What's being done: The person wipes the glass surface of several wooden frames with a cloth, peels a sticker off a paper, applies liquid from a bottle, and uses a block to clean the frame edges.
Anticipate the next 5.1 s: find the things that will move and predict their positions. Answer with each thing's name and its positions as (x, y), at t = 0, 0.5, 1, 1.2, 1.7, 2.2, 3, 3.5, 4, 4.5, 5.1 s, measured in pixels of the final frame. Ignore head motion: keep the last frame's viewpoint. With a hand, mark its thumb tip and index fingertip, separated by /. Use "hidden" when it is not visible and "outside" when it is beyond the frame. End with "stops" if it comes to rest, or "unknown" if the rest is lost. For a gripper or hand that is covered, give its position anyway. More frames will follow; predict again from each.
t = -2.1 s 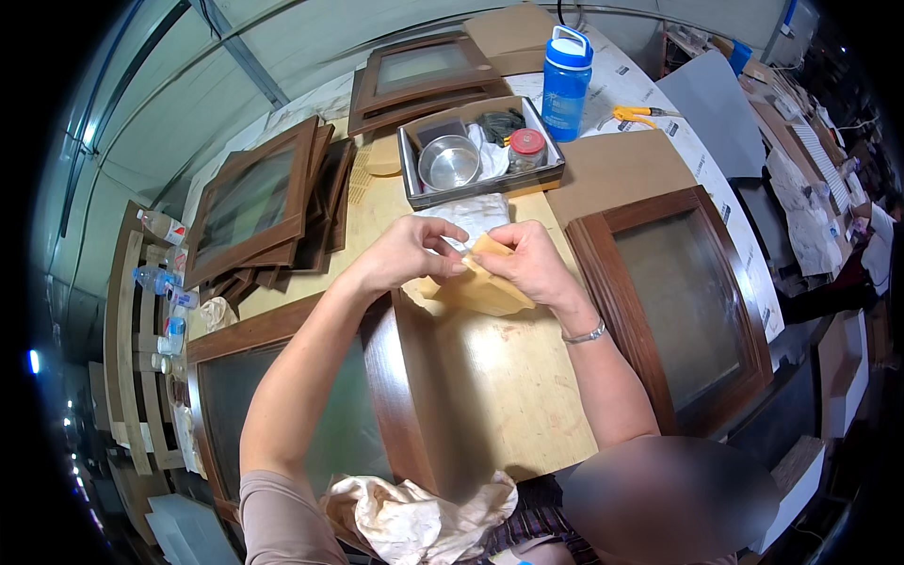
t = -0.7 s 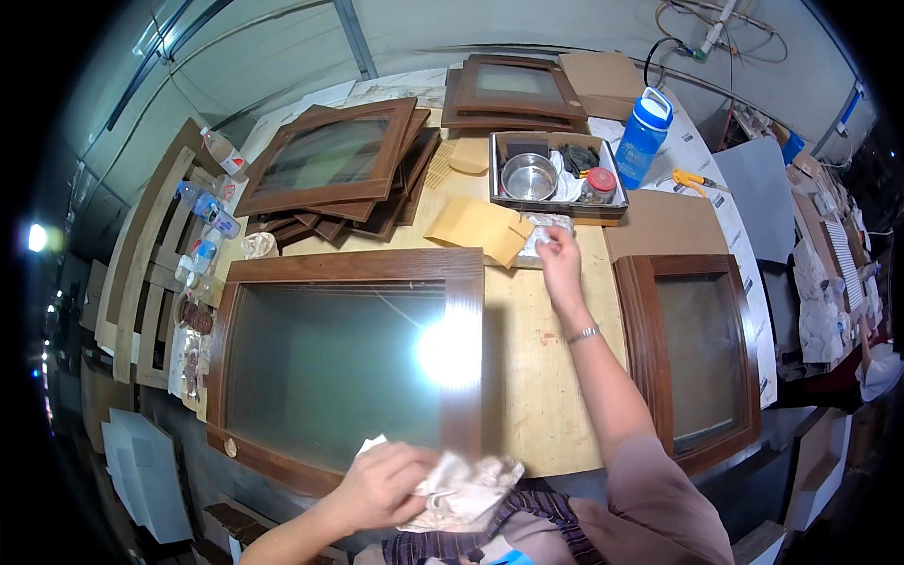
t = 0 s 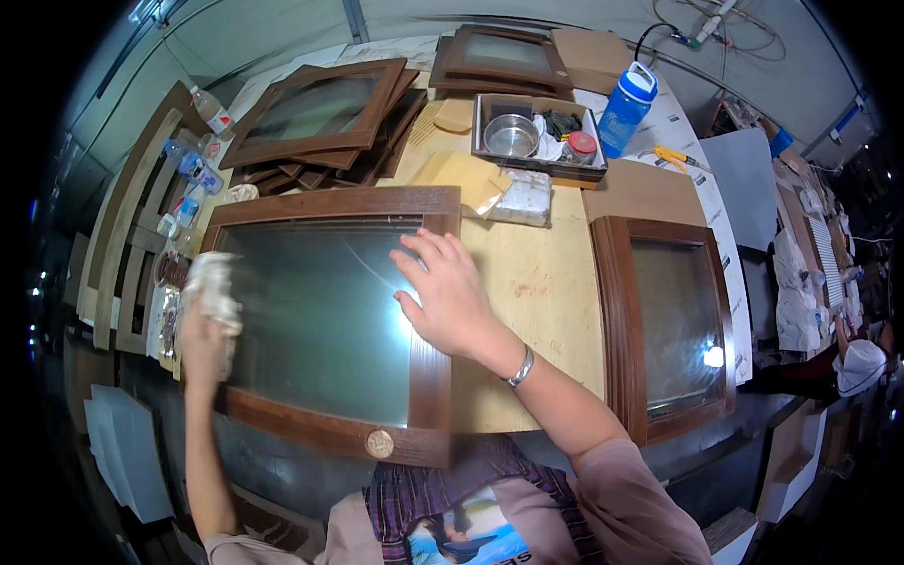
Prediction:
stained white wiping cloth: (215, 294) (272, 309) (314, 307) (314, 307) (310, 317) (309, 322) (310, 323) (319, 318) (302, 314) (292, 320) (247, 282)
small grey sanding block: hidden hidden (174, 341) (174, 341) (183, 310) (201, 264) (196, 368) (187, 332) stops
yellow air blow gun: hidden hidden (214, 322) (214, 322) (214, 322) (214, 322) (214, 322) (233, 315) (170, 353) (174, 393) (203, 360)
left hand: (215, 320)/(214, 293) (283, 347)/(278, 301) (145, 331)/(145, 324) (169, 341)/(168, 338) (201, 335)/(194, 333) (211, 270)/(208, 250) (200, 367)/(199, 345) (226, 337)/(218, 326) (179, 356)/(163, 334) (181, 411)/(168, 402) (210, 374)/(203, 365)
right hand: (403, 294)/(399, 254) (416, 284)/(404, 252) (397, 291)/(405, 239) (281, 331)/(302, 256) (300, 318)/(291, 298) (296, 321)/(291, 305) (299, 320)/(293, 303) (306, 316)/(299, 295) (287, 311)/(288, 300) (271, 314)/(275, 294) (213, 268)/(236, 253)

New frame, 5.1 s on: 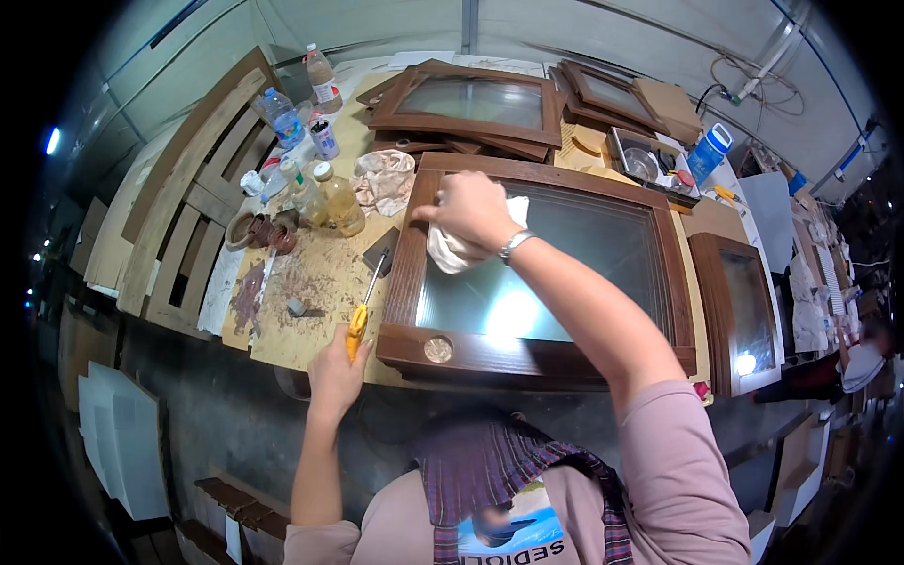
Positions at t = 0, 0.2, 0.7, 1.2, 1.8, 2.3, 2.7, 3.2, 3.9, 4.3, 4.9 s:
stained white wiping cloth: (460, 237) (468, 232) (476, 233) (478, 234) (482, 237) (481, 236) (484, 238) (546, 335) (566, 351) stops
yellow air blow gun: (357, 326) (348, 328) (356, 298) (363, 268) (369, 287) stops
small dark scraper blade: (314, 314) (314, 314) (314, 314) (314, 314) (314, 314) (318, 313) (349, 275) (414, 204) (426, 211) (435, 189) (438, 212)
left hand: (364, 345)/(348, 335) (362, 342)/(348, 333) (366, 313)/(356, 300) (379, 282)/(358, 278) (304, 308)/(297, 300) (313, 316)/(311, 309) (312, 325)/(312, 320) (404, 207)/(413, 199) (409, 217)/(417, 209) (409, 193)/(424, 184) (408, 207)/(424, 201)
right hand: (422, 213)/(452, 204) (438, 205)/(454, 197) (442, 213)/(458, 197) (448, 211)/(459, 198) (447, 212)/(462, 198) (456, 209)/(467, 202) (455, 210)/(466, 199) (527, 317)/(534, 304) (553, 349)/(565, 340) (550, 350)/(564, 341) (548, 358)/(559, 344)

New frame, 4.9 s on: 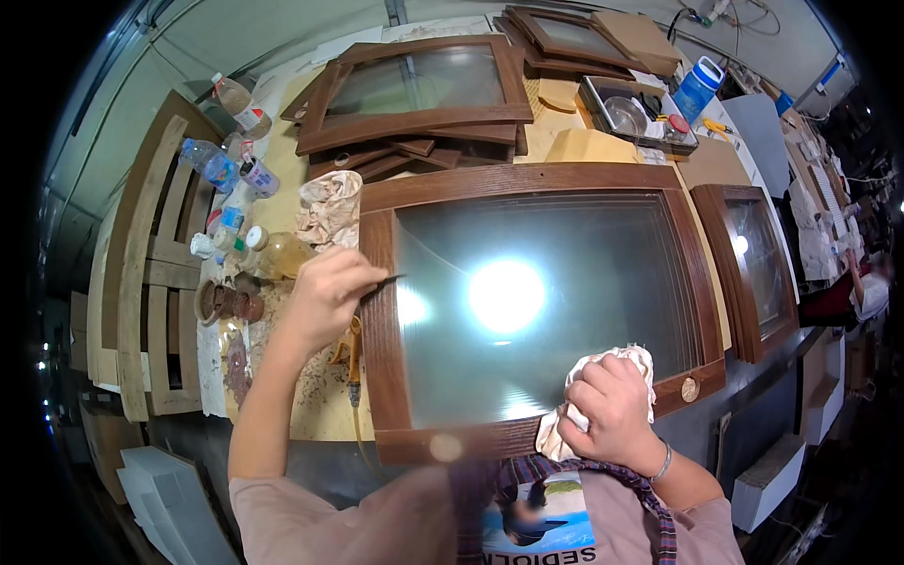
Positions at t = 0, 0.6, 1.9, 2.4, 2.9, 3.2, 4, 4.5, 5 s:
stained white wiping cloth: (586, 404) (586, 406) (577, 408) (580, 404) (583, 406) (581, 405) (627, 420) (743, 390) (738, 379)
small dark scraper blade: (391, 278) (363, 230) hidden (351, 333) (363, 352) (356, 253) (506, 320) (630, 292) (694, 275)
left hand: (356, 268)/(372, 256) (341, 242)/(352, 226) (356, 409)/(376, 398) (343, 344)/(350, 333) (348, 361)/(359, 348) (356, 268)/(364, 255) (478, 323)/(488, 308) (651, 201)/(657, 199) (665, 247)/(673, 245)
right hand: (563, 414)/(574, 400) (566, 411)/(574, 401) (569, 404)/(579, 393) (571, 397)/(585, 391) (572, 397)/(583, 390) (570, 396)/(583, 389) (616, 418)/(634, 417) (746, 374)/(753, 376) (741, 361)/(746, 362)

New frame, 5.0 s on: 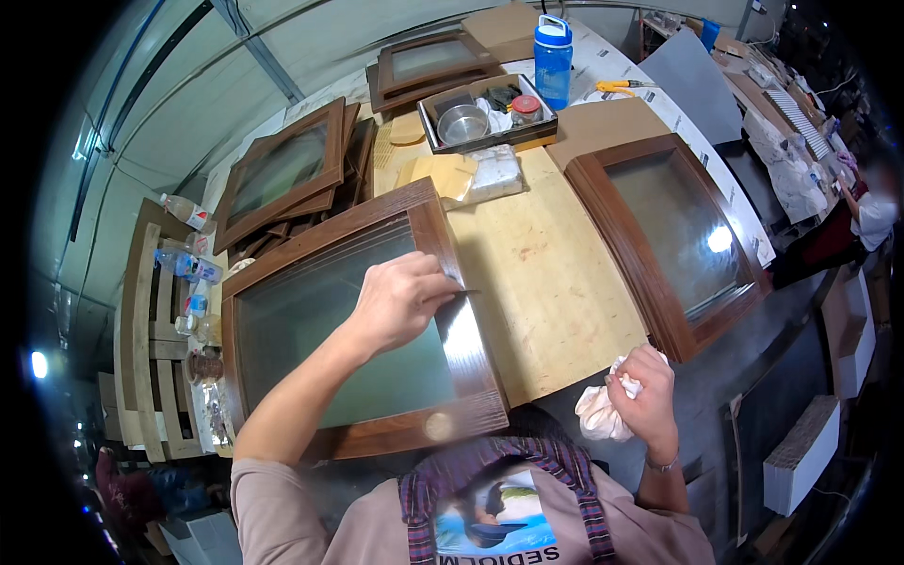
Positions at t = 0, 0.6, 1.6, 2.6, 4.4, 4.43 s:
stained white wiping cloth: (607, 404) (587, 403) (580, 396) (571, 401) (566, 384) (569, 383)
small dark scraper blade: (463, 292) (407, 230) (401, 229) (445, 270) hidden hidden
left hand: (427, 270)/(439, 264) (387, 241)/(396, 229) (385, 245)/(393, 230) (413, 284)/(431, 262) (455, 405)/(474, 382) (450, 415)/(470, 397)
right hand: (610, 379)/(620, 379) (582, 380)/(596, 380) (571, 372)/(585, 370) (562, 380)/(575, 376) (554, 356)/(568, 351) (557, 356)/(570, 351)

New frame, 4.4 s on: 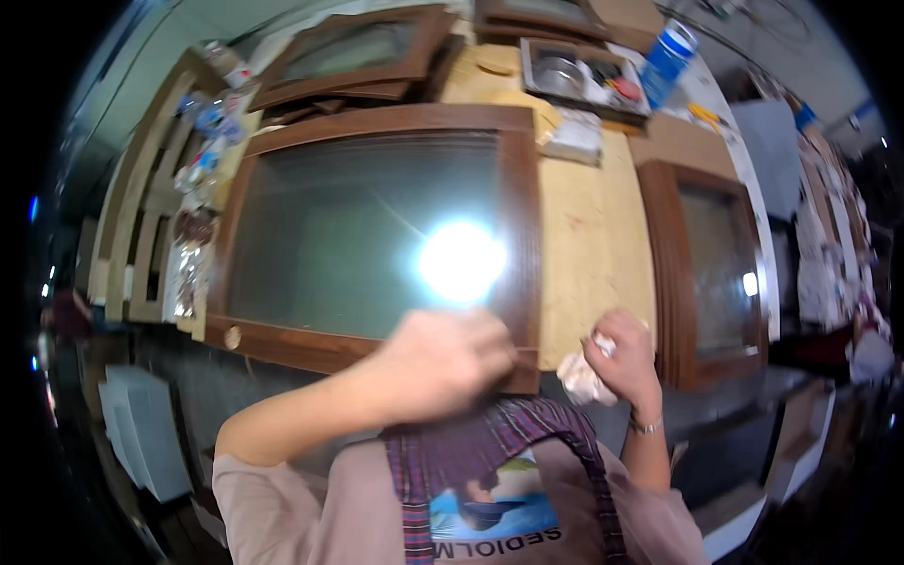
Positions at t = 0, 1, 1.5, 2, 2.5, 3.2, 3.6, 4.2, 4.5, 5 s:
stained white wiping cloth: (588, 373) (506, 351) (498, 356) (502, 355) (501, 357) (500, 350) (497, 361) (385, 341) (396, 337) (396, 346)
small grey sanding block: hidden hidden (201, 275) (201, 275) (201, 275) (201, 275) (201, 275) (206, 256) (209, 247) (221, 225)
small dark scraper blade: hidden (282, 319) (234, 320) (220, 331) (219, 336) (210, 335) (220, 306) (224, 295) stops
left hand: (478, 363)/(510, 351) (272, 331)/(274, 316) (219, 329)/(215, 316) (210, 347)/(210, 331) (210, 353)/(213, 334) (203, 348)/(201, 332) (217, 316)/(216, 306) (226, 264)/(222, 265) (215, 246)/(213, 237) (228, 228)/(228, 213)
right hand: (587, 341)/(601, 342) (465, 348)/(484, 339) (473, 346)/(490, 338) (480, 345)/(501, 341) (479, 345)/(504, 343) (481, 347)/(505, 344) (474, 334)/(491, 335) (372, 302)/(378, 304) (386, 297)/(391, 300) (386, 308)/(393, 309)

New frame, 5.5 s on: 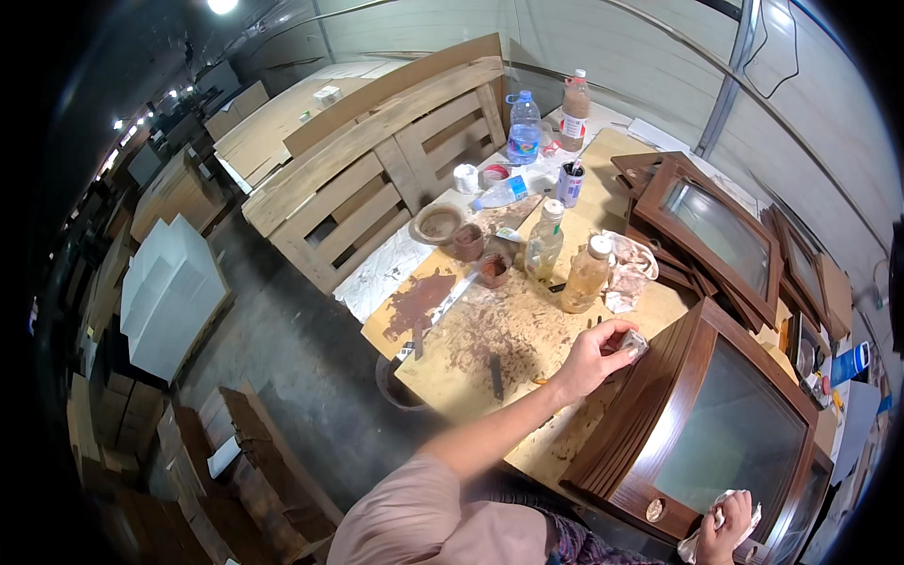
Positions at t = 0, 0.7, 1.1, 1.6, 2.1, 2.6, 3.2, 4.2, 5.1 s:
stained white wiping cloth: (712, 528) (721, 524) (720, 523) (722, 524) (714, 529) outside (643, 446) (672, 263) (558, 471)
small grey sanding block: (634, 343) (661, 360) (696, 285) (645, 436) (599, 528) (673, 564) (726, 492) (724, 495) (727, 501)
left hand: (633, 354)/(637, 331) (649, 370)/(662, 344) (696, 292)/(701, 276) (618, 446)/(640, 425) (570, 528)/(585, 504) outside/(662, 519) (630, 435)/(664, 413) (681, 264)/(687, 250) (566, 483)/(577, 471)
right hand: (708, 514)/(719, 501) (698, 522)/(709, 522) (696, 521)/(707, 521) (699, 517)/(710, 517) (699, 511)/(707, 511) outside/(672, 532) (709, 497)/(708, 479) (708, 502)/(704, 493) (717, 503)/(710, 489)

